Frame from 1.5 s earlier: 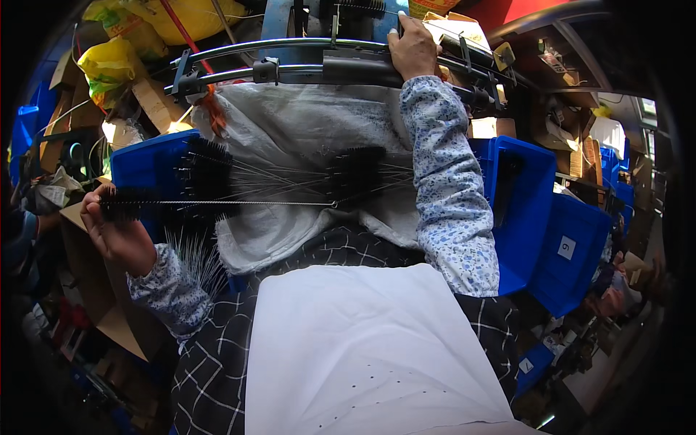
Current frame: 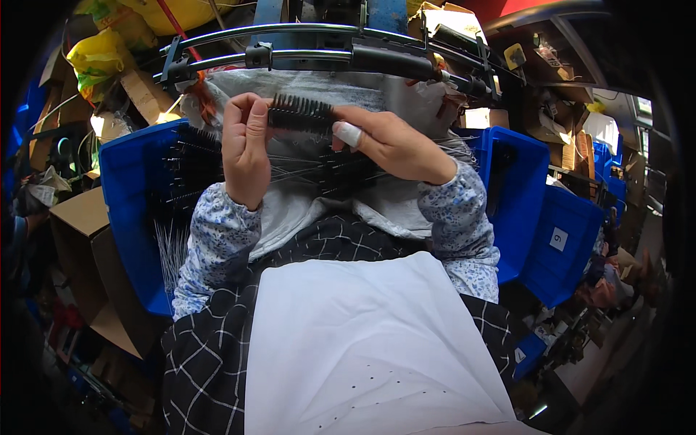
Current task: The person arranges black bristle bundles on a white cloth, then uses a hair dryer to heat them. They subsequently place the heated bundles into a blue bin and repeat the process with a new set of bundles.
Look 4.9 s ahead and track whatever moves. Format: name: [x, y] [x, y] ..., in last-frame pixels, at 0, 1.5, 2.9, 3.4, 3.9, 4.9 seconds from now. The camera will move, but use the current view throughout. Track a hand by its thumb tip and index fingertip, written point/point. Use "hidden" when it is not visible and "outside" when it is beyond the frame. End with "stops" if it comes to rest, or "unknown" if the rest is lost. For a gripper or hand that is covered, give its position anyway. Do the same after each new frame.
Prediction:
black wire-handled bottle brush: [304, 115] outside hidden hidden hidden hidden
black wire-handled bottle brush: hidden [146, 151] [48, 196] [293, 115] [385, 5] outside
black sliding machine carriage: [389, 61] [375, 58] [389, 59] stops
left hand: [255, 106]/[264, 99] [100, 152]/[108, 140] [19, 207]/[15, 213] [252, 104]/[256, 102] [177, 137]/[174, 144] [51, 215]/[57, 190]
right hand: [342, 133]/[332, 126] [406, 25]/[418, 7] [443, 19]/[443, 14] [322, 131]/[310, 121] [398, 15]/[399, 4] [400, 12]/outside

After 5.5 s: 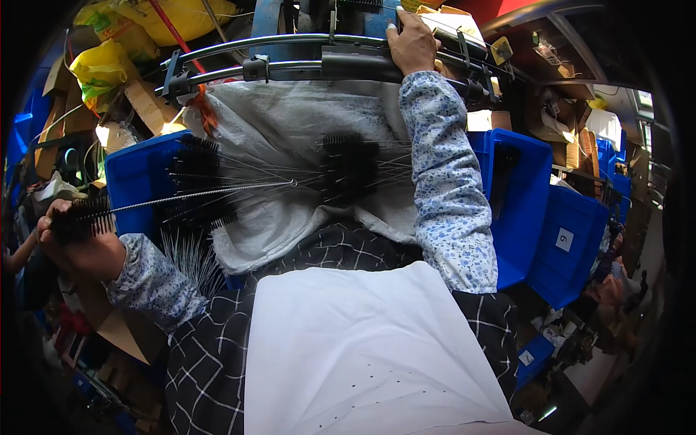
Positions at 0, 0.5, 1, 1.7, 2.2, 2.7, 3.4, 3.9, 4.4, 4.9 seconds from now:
black wire-handled bottle brush: [364, 4] [331, 2] [376, 5] hidden hidden hidden hidden hidden hidden hidden
black wire-handled bottle brush: [87, 217] [83, 219] [95, 194] [291, 105] [381, 12] [377, 6] [360, 3] [325, 1] hidden hidden
black wire-handled bottle brush: hidden hidden hidden hidden hidden [176, 184] [86, 218] [102, 203] [123, 174] [268, 105]
black sliding machine carriage: [359, 64] [322, 64] [365, 63] [381, 66] [381, 66] [381, 66] [352, 61] [311, 63] [383, 66] [383, 66]
left hand: [49, 236]/[50, 219] [53, 229]/[53, 213] [58, 209]/[61, 194] [241, 102]/[251, 91] [179, 194]/[177, 196] [143, 180]/[147, 184] [54, 238]/[54, 222] [74, 208]/[70, 192] [82, 191]/[83, 178] [210, 96]/[224, 88]
right hand: [391, 25]/[400, 8] [358, 18]/[369, 2] [395, 24]/[404, 8] [388, 111]/[375, 98] [397, 20]/[399, 9] [400, 12]/[390, 4] [388, 24]/[398, 9] [355, 15]/outside [428, 12]/[433, 8] [418, 95]/[405, 79]

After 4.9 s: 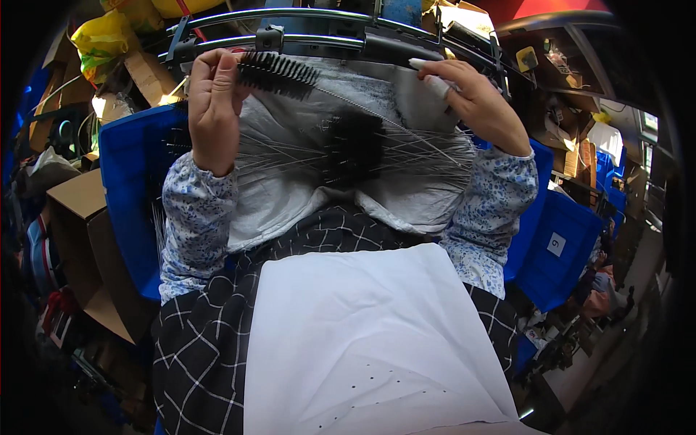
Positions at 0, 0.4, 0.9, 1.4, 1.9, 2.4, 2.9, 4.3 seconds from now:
black wire-handled bottle brush: [281, 75] [409, 4] outside outside outside outside hidden hidden
black wire-handled bottle brush: hidden [192, 111] [192, 114] [114, 128] [58, 191] [76, 156] [149, 86] outside
black sliding machine carriage: [400, 52] [400, 52] [400, 52] [396, 50] [359, 42] [337, 41] [399, 49] [399, 49]
left hand: [221, 60]/[236, 54] [163, 90]/[165, 88] [171, 103]/[172, 109] [73, 128]/[83, 112] [28, 213]/[29, 191] [37, 175]/[43, 153] [99, 95]/[100, 79] [122, 139]/[129, 136]
right hand: [434, 83]/[422, 66] [422, 14]/[427, 4] [418, 4]/outside [428, 19]/[441, 5] [397, 8]/outside outside [451, 10]/[456, 7] [420, 5]/outside

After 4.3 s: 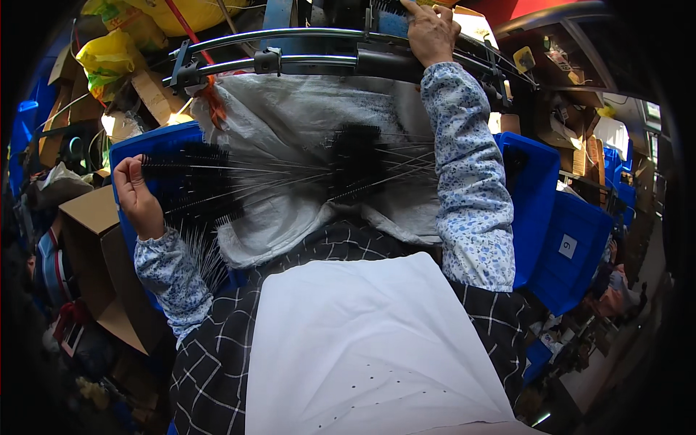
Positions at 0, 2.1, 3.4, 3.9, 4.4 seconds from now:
black wire-handled bottle brush: [389, 7] [396, 102] hidden hidden hidden
black wire-handled bottle brush: [169, 165] [252, 107] [396, 2] outside outside
black wire-handled bottle brush: hidden hidden [165, 202] [101, 225] [106, 220]
black sliding machine carriage: [391, 62] [391, 62] [391, 62] [373, 60] [325, 59]
left hand: [132, 163]/[138, 159] [192, 101]/[209, 90] [129, 205]/[136, 201] [68, 244]/[70, 232] [71, 235]/[75, 222]
right hand: [414, 15]/[407, 2] [455, 95]/[445, 79] [418, 16]/outside [403, 23]/[415, 6] [367, 11]/outside

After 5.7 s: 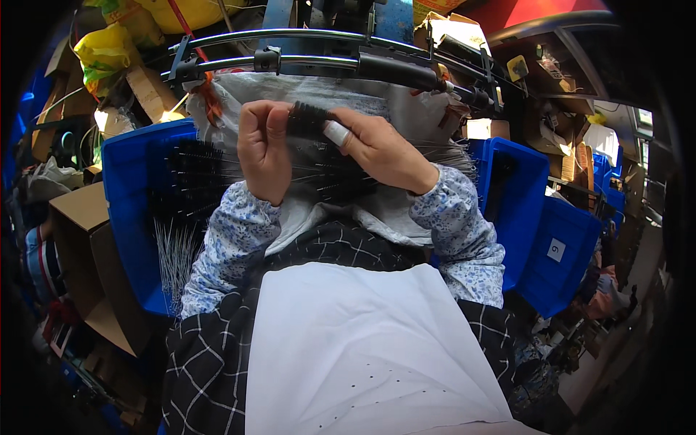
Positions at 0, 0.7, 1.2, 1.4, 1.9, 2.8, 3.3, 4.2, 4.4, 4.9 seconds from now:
black wire-handled bottle brush: [310, 122] [391, 12] [392, 11] [389, 10] [393, 7] [344, 1] [391, 8] hidden hidden hidden
black wire-handled bottle brush: hidden [190, 153] [147, 156] [113, 183] [83, 220] [86, 207] [95, 187] [351, 42] [394, 15] [390, 12]
black sliding machine carriage: [396, 70] [396, 70] [396, 70] [396, 70] [390, 67] [322, 60] [384, 65] stops
left hand: [275, 111]/[280, 107] [162, 146]/[166, 148] [113, 156]/[119, 150] [80, 192]/[85, 183] [62, 214]/[48, 228] [71, 193]/[54, 213] [88, 174]/[70, 181] [202, 128]/[208, 124] [172, 169]/[169, 174] [179, 169]/[182, 173]
right hand: [340, 128]/[330, 118] [405, 23]/[405, 12] [413, 20]/[406, 11] [412, 20]/[404, 10] [419, 29]/[432, 10] [368, 17]/[376, 2] [414, 29]/[423, 16] [374, 63]/[373, 53] [408, 26]/[411, 16] [408, 22]/[407, 13]

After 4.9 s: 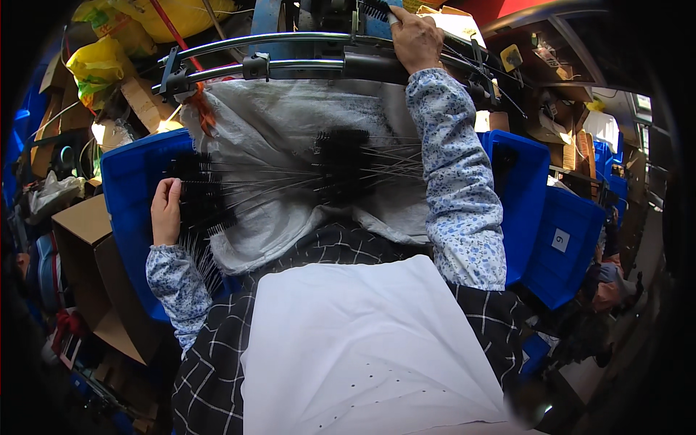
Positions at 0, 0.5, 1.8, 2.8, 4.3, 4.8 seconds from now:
black wire-handled bottle brush: [376, 10] [370, 4] [324, 4] hidden hidden hidden
black wire-handled bottle brush: hidden [149, 182] [88, 217] [298, 116] [377, 8] hidden
black sliding machine carriage: [377, 66] [377, 66] [307, 65] [379, 71] [372, 64] [334, 65]
left hand: [177, 181]/[180, 185] [116, 186]/[122, 178] [75, 210]/[59, 218] [240, 119]/[249, 108] [64, 226]/[60, 236] [68, 227]/[63, 236]
right hand: [395, 19]/[394, 9] [398, 15]/[393, 1] [351, 18]/outside [370, 135]/[361, 113] [402, 27]/[413, 12] [370, 20]/[381, 5]

